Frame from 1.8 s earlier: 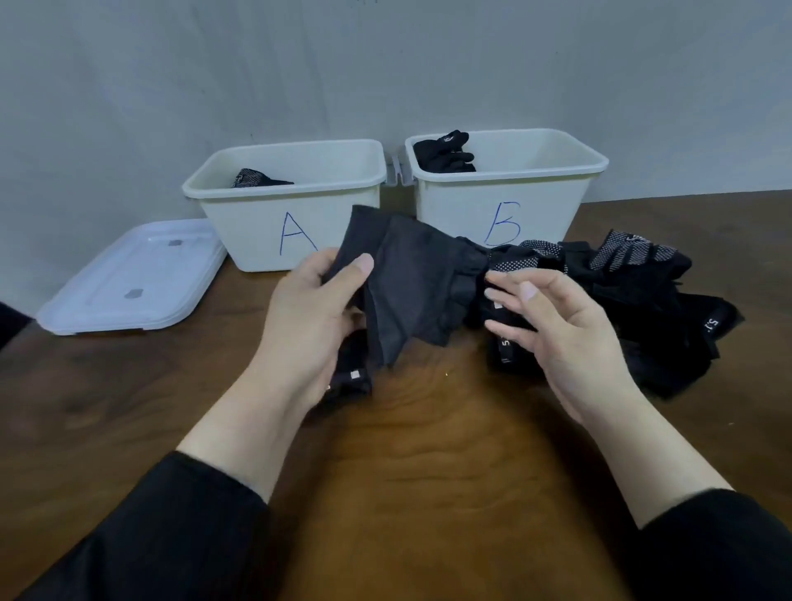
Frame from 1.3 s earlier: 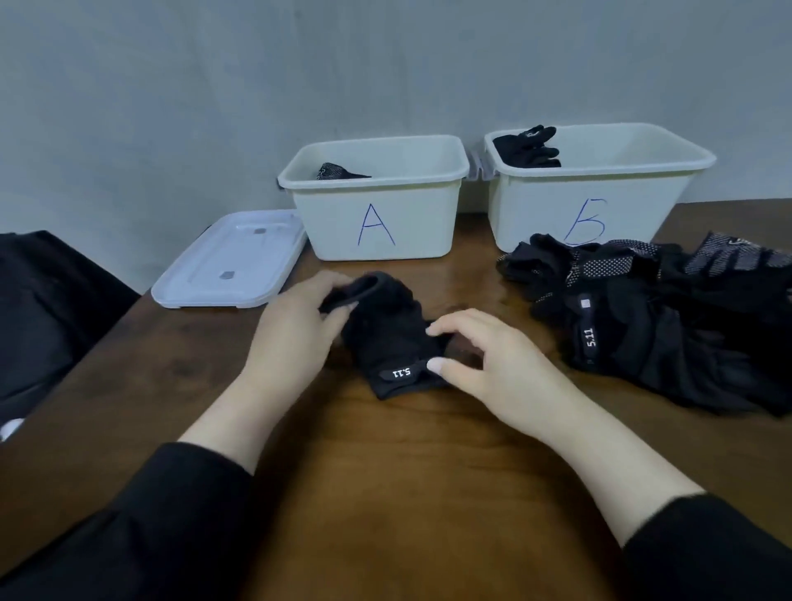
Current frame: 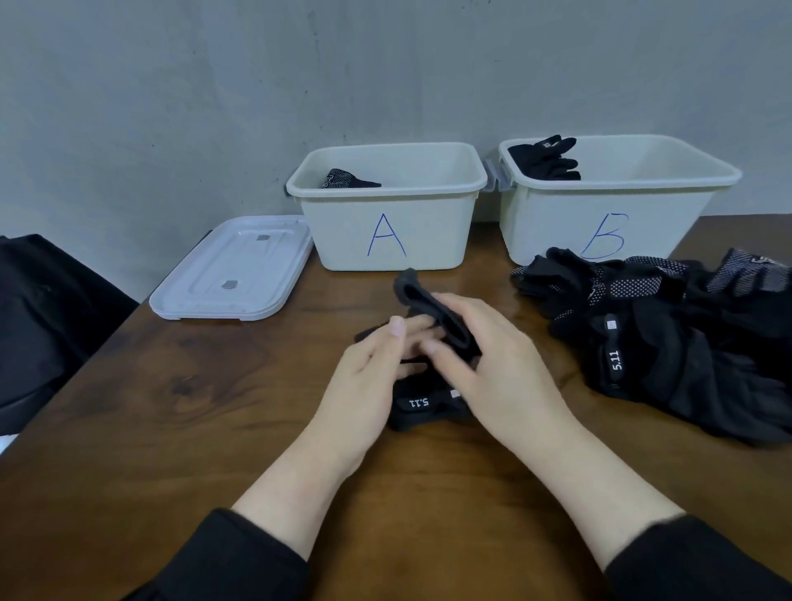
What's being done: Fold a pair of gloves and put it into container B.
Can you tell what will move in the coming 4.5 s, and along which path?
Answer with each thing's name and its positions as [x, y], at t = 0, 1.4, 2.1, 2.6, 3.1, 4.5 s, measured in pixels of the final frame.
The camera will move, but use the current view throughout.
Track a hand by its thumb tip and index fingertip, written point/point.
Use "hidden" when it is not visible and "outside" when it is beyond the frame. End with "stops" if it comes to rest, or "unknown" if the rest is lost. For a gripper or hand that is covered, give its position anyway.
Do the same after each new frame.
black fingerless 5.11 glove: [439, 316] [526, 256] [487, 230] [458, 272] [413, 350] [432, 364]
black fingerless 5.11 glove: [423, 392] [404, 363] [374, 321] [415, 368] [375, 379] [433, 395]
left hand: [398, 316]/[435, 322] [425, 425]/[430, 375] [346, 334]/[353, 312] [393, 411]/[400, 379] [392, 416]/[394, 405] [414, 395]/[412, 371]
right hand: [429, 343]/[430, 298] [566, 236]/[561, 219] [537, 223]/[524, 192] [458, 234]/[470, 240] [420, 410]/[414, 387] [437, 437]/[432, 380]

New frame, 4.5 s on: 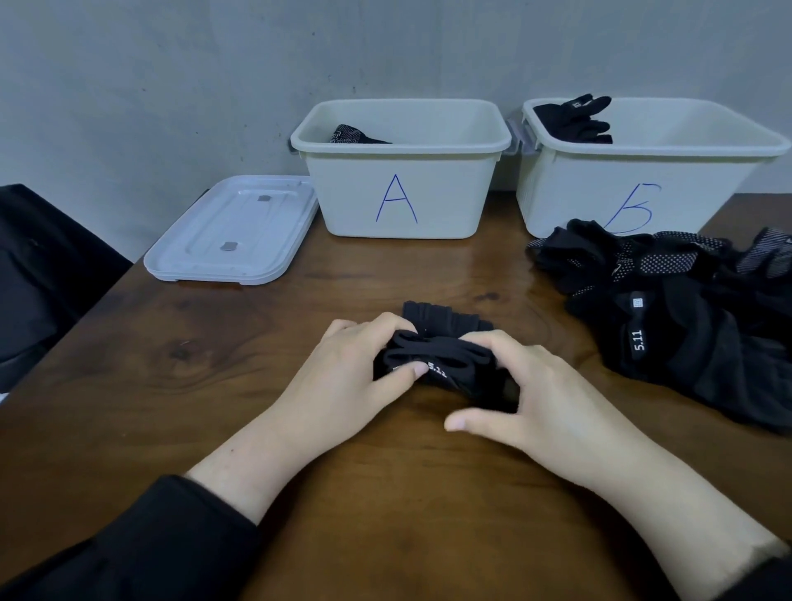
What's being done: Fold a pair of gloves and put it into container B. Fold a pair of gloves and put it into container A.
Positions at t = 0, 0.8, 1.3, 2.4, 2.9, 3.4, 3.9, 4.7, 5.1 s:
black fingerless 5.11 glove: [445, 337] [439, 346] [436, 338] [588, 244] [746, 100] [662, 131] hidden hidden hidden
black fingerless 5.11 glove: [445, 369] [439, 346] [436, 342] [588, 244] [746, 100] [662, 131] hidden hidden hidden
black knit glove with white dots: hidden hidden hidden hidden hidden hidden hidden [676, 277] [728, 246]
left hand: [425, 369]/[423, 343] [417, 320]/[423, 302] [440, 364]/[440, 308] [601, 209]/[601, 217] [557, 176]/[561, 147] [592, 164]/[576, 140] [590, 176]/[573, 137] [671, 296]/[661, 259] [628, 302]/[622, 265]
right hand: [450, 413]/[445, 354] [461, 342]/[454, 318] [460, 348]/[450, 326] [615, 244]/[602, 221] [776, 92]/[758, 89] [669, 123]/[688, 125] [657, 123]/[671, 142] [669, 282]/[670, 251] [773, 213]/[762, 207]

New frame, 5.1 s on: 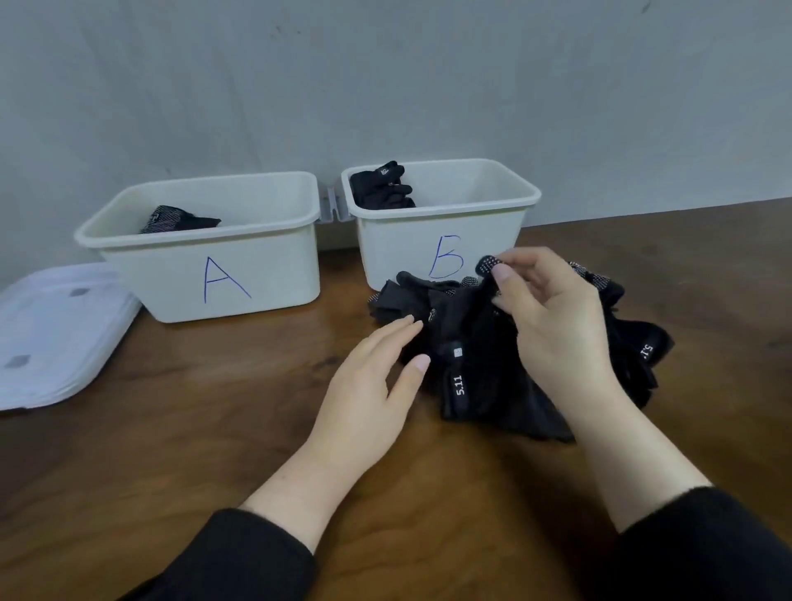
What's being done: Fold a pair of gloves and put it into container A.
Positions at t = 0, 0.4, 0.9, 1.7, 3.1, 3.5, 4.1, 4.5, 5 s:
black knit glove with white dots: [480, 297] [435, 253] [285, 350] [222, 431] [224, 441] stops
black knit glove with white dots: hidden hidden hidden hidden [462, 309] [460, 309] [396, 320] [266, 400] [250, 400]
left hand: [422, 357]/[420, 319] [373, 319]/[363, 273] [284, 347]/[298, 326] [189, 459]/[202, 451] [402, 397]/[389, 354] [381, 394]/[372, 352] [355, 368]/[302, 284] [204, 337]/[236, 337] [124, 360]/[131, 345]
right hand: [503, 266]/[491, 263] [442, 135]/[434, 139] [254, 213]/[247, 222] [218, 510]/[220, 491] [474, 353]/[466, 334] [477, 310]/[463, 303] [383, 230]/[382, 249] [300, 306]/[282, 330] [296, 361]/[289, 351]

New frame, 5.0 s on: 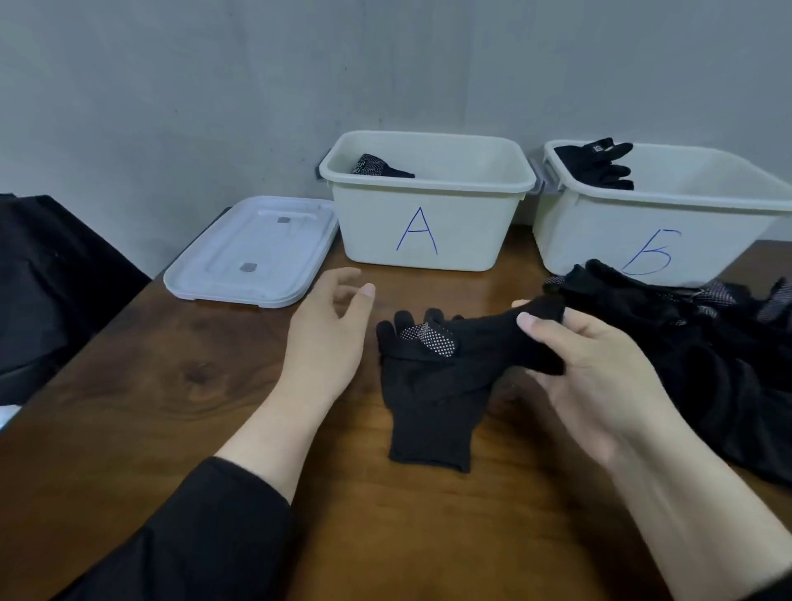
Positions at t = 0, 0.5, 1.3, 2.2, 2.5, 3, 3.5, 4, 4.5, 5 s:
black knit glove with white dots: [431, 415] [431, 415] [431, 415] [433, 406] [434, 387] [428, 385] [423, 379] [436, 369] [424, 368] [438, 370]
black knit glove with white dots: [470, 347] [493, 269] [429, 373] [434, 369] [429, 361] [426, 358] [422, 354] [436, 370] [425, 369] [439, 371]
left hand: [364, 284]/[364, 272] [366, 292]/[378, 296] [396, 351]/[389, 317] [430, 450]/[427, 417] [418, 390]/[382, 401] [411, 389]/[393, 366] [418, 414]/[423, 356] [413, 356]/[403, 367] [410, 346]/[417, 334] [421, 367]/[420, 328]
right hand: [524, 321]/[511, 311] [477, 192]/[477, 199] [427, 435]/[419, 416] [463, 414]/[454, 402] [460, 399]/[453, 377] [454, 388]/[445, 357] [452, 389]/[438, 376] [460, 352]/[453, 350] [436, 356]/[429, 354] [429, 371]/[419, 340]

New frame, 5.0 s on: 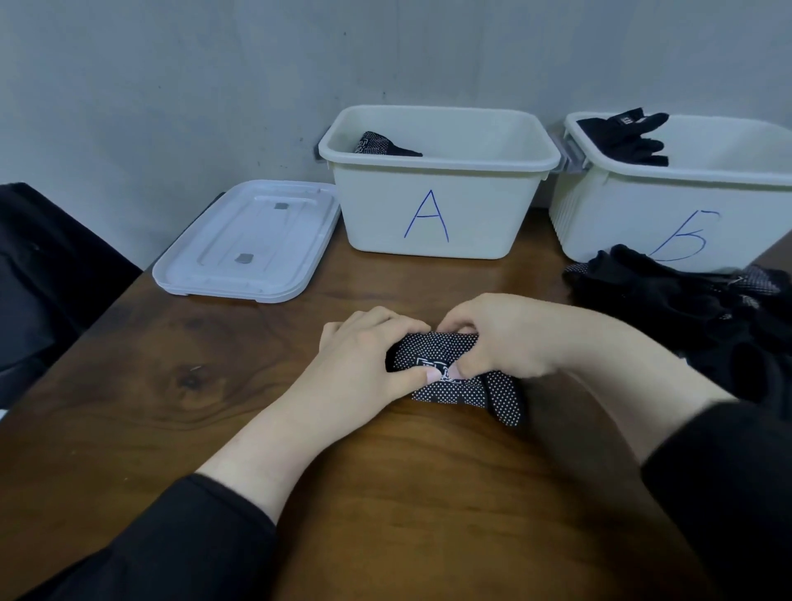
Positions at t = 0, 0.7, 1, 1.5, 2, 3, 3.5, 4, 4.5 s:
black knit glove with white dots: [455, 372] [421, 334] [399, 313] [467, 103] [378, 111] hidden hidden hidden hidden
black knit glove with white dots: [455, 372] [421, 334] [399, 313] [470, 106] [380, 113] [379, 136] stops
black knit glove with white dots: hidden hidden hidden hidden hidden hidden [707, 312] [695, 322] [728, 322]
left hand: [437, 369]/[434, 325] [403, 309]/[417, 299] [384, 297]/[388, 274] [317, 198]/[315, 171] [344, 155]/[330, 120] [435, 192]/[445, 173] [655, 356]/[652, 312] [653, 373]/[648, 354] [683, 347]/[646, 265]
right hand: [445, 373]/[433, 336] [412, 332]/[422, 284] [408, 291]/[398, 299] [491, 91]/[474, 116] [392, 104]/[397, 108] [477, 133]/[456, 134] [717, 408]/[696, 394] [672, 353]/[673, 336] outside/[777, 327]

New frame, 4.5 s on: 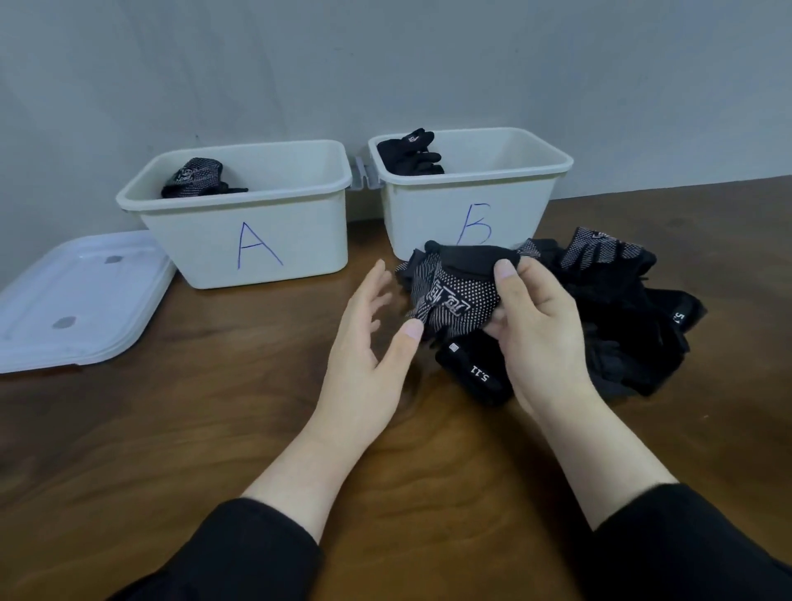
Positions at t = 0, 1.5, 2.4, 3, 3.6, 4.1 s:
black knit glove with white dots: [455, 291] [266, 313] [288, 382] [297, 374] stops
left hand: [419, 318]/[387, 259] [258, 241]/[258, 255] [252, 414]/[274, 407] [385, 380]/[388, 368] [498, 388]/[488, 341] [509, 370]/[495, 313]
right hand: [499, 264]/[483, 287] [286, 267]/[291, 265] [307, 429]/[303, 395] [403, 372]/[393, 352] [540, 370]/[548, 347] [607, 300]/[612, 276]

